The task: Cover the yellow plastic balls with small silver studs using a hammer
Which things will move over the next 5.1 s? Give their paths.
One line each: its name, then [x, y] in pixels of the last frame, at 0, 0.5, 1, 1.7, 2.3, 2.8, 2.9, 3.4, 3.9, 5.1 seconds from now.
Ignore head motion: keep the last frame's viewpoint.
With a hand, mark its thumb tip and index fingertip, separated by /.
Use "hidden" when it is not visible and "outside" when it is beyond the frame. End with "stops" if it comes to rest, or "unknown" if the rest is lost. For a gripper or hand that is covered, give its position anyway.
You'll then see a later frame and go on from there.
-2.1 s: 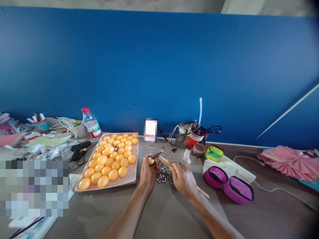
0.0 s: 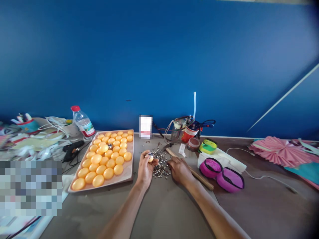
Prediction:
yellow plastic ball with silver studs: [150, 158] [155, 158] [157, 158] [161, 160] stops
left hand: [149, 155]/[149, 151] [156, 158]/[154, 151] [159, 160]/[156, 151] [162, 163]/[160, 154] [163, 163]/[162, 155] [162, 164]/[162, 155] [162, 164]/[161, 154] [160, 165]/[159, 156] stops
right hand: [172, 165]/[168, 166] [169, 163]/[166, 166] [171, 157]/[170, 158] [167, 160]/[168, 162] [165, 161]/[166, 164] [164, 163]/[164, 163] [164, 163]/[164, 163] [164, 163]/[164, 164] [164, 163]/[166, 165] [168, 158]/[168, 161]

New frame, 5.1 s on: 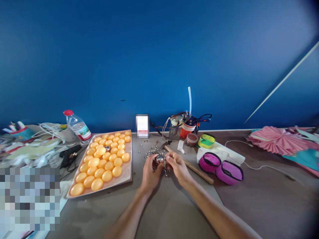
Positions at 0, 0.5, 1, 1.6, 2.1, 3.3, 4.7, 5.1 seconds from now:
yellow plastic ball with silver studs: [159, 159] [152, 156] [155, 157] [159, 159] [159, 160] [160, 161] [157, 161] [152, 158]
left hand: [161, 163]/[158, 156] [154, 157]/[151, 152] [156, 158]/[154, 152] [161, 163]/[159, 155] [160, 164]/[159, 156] [161, 164]/[161, 157] [158, 161]/[158, 156] [148, 155]/[151, 152]
right hand: [166, 156]/[167, 159] [172, 161]/[167, 157] unknown

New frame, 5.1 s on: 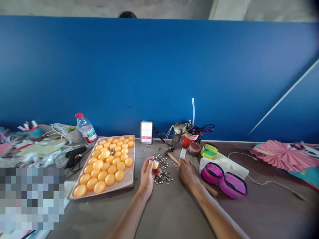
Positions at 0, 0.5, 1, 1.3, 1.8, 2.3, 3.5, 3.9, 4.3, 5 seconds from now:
yellow plastic ball with silver studs: [155, 164] [146, 162] [146, 164] [146, 165] [146, 164] [145, 162] [145, 160] stops
wooden-handled hammer: [190, 172] [178, 173] [176, 175] [176, 175] [178, 172] [175, 176] [175, 176] [175, 176] [176, 175] [188, 169]
left hand: [151, 161]/[154, 158] [141, 157]/[147, 159] [142, 157]/[148, 159] [142, 157]/[148, 159] [140, 157]/[149, 160] [140, 157]/[147, 163] [140, 157]/[150, 157] stops
right hand: [182, 166]/[179, 162] [173, 168]/[169, 165] [170, 171]/[167, 170] [171, 170]/[168, 171] [170, 169]/[168, 171] [169, 172]/[166, 172] [169, 171]/[165, 169] [169, 171]/[165, 168] [169, 171]/[165, 168] [179, 162]/[176, 157]

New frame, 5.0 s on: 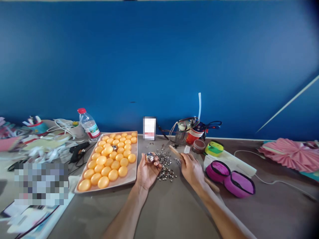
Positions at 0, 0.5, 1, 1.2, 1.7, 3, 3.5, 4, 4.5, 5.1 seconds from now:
yellow plastic ball with silver studs: [150, 157] [152, 158] [152, 158] [155, 158] [156, 159] [156, 158] [161, 158] [166, 159] stops
left hand: [145, 153]/[153, 154] [148, 154]/[154, 154] [148, 154]/[155, 154] [151, 155]/[156, 154] [153, 157]/[157, 152] [153, 156]/[157, 157] [164, 162]/[160, 151] [167, 164]/[164, 155] [168, 165]/[166, 156] [169, 166]/[166, 157]
right hand: [182, 159]/[180, 154] [186, 160]/[184, 155] [179, 163]/[177, 160] [179, 164]/[176, 164] [177, 162]/[173, 163] [177, 161]/[173, 161] [173, 162]/[171, 162] [171, 163]/[171, 163] [170, 164]/[170, 166] [170, 165]/[171, 167]

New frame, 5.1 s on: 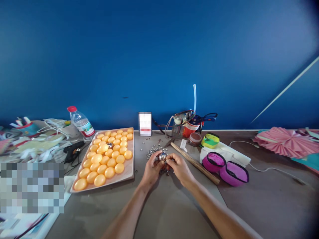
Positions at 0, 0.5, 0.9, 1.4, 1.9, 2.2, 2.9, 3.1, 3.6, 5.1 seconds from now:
yellow plastic ball with silver studs: [162, 157] [163, 157] [158, 155] [156, 154] [158, 155] [159, 154] [160, 155] [160, 155] [163, 157] [163, 158]
left hand: [165, 161]/[162, 152] [165, 162]/[163, 153] [158, 156]/[157, 149] [155, 154]/[155, 147] [158, 156]/[158, 148] [160, 157]/[158, 148] [160, 157]/[159, 148] [161, 157]/[159, 149] [162, 159]/[161, 150] [165, 164]/[164, 153]
right hand: [167, 160]/[167, 161] [166, 158]/[168, 161] [174, 155]/[171, 153] [174, 157]/[169, 153] [176, 156]/[173, 156] [174, 154]/[172, 153] [173, 153]/[171, 153] [173, 152]/[173, 152] [168, 156]/[169, 158] [166, 160]/[168, 162]

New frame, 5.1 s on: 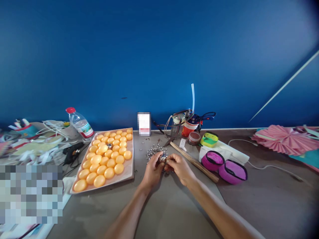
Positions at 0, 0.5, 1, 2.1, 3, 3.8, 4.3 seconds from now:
yellow plastic ball with silver studs: [162, 158] [163, 158] [158, 155] [156, 155] [160, 157] stops
left hand: [164, 163]/[163, 153] [165, 163]/[163, 153] [158, 155]/[157, 149] [152, 152]/[157, 154] [161, 159]/[161, 152] [164, 162]/[161, 154] unknown
right hand: [165, 160]/[167, 161] [165, 159]/[168, 161] [176, 154]/[172, 151] [174, 157]/[172, 159] [165, 159]/[164, 160] [165, 161]/[167, 162] [165, 161]/[169, 162]

